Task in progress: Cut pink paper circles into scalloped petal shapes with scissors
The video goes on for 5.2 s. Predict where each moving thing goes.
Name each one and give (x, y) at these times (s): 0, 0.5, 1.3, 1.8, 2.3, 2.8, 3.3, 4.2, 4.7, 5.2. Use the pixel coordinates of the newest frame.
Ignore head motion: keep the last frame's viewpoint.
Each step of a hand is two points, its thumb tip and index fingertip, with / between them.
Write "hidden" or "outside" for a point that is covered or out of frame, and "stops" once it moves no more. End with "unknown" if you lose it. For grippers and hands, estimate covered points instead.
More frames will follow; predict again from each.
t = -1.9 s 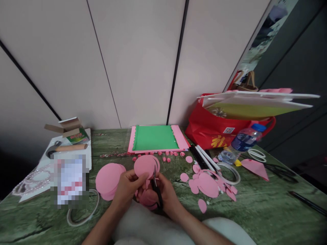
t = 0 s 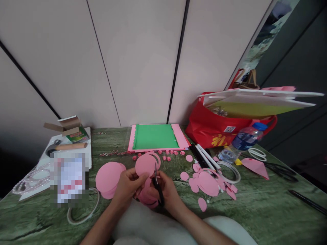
left hand: (151, 175)/(144, 181) (149, 173)/(144, 180) (150, 173)/(143, 180) (152, 175)/(147, 180) (149, 173)/(144, 179) (147, 170)/(142, 177) (151, 176)/(143, 181) (147, 170)/(143, 175) (151, 176)/(144, 184) (150, 174)/(144, 182)
right hand: (145, 192)/(152, 180) (146, 191)/(152, 182) (144, 194)/(149, 187) (145, 192)/(152, 181) (144, 192)/(152, 182) (145, 193)/(151, 185) (144, 194)/(152, 181) (145, 193)/(151, 186) (142, 196)/(151, 182) (143, 193)/(151, 183)

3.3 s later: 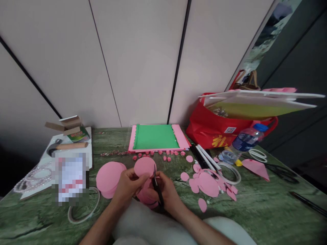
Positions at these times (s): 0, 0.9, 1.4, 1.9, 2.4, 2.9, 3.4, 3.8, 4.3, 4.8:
left hand: (151, 176)/(144, 181) (147, 170)/(144, 175) (152, 176)/(144, 184) (150, 174)/(144, 182) (151, 173)/(145, 179) (150, 172)/(144, 178) (150, 175)/(143, 182) (152, 175)/(144, 183) (150, 173)/(143, 182) (149, 174)/(142, 180)

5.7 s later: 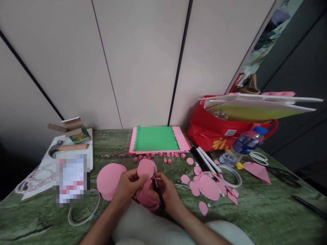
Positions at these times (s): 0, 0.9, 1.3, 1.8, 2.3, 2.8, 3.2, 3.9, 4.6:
right hand: (145, 196)/(152, 182) (146, 194)/(152, 185) (147, 193)/(152, 187) (143, 198)/(151, 187) (144, 198)/(152, 185) (145, 197)/(152, 187) (147, 196)/(152, 188) (142, 202)/(150, 188) (143, 199)/(150, 186)

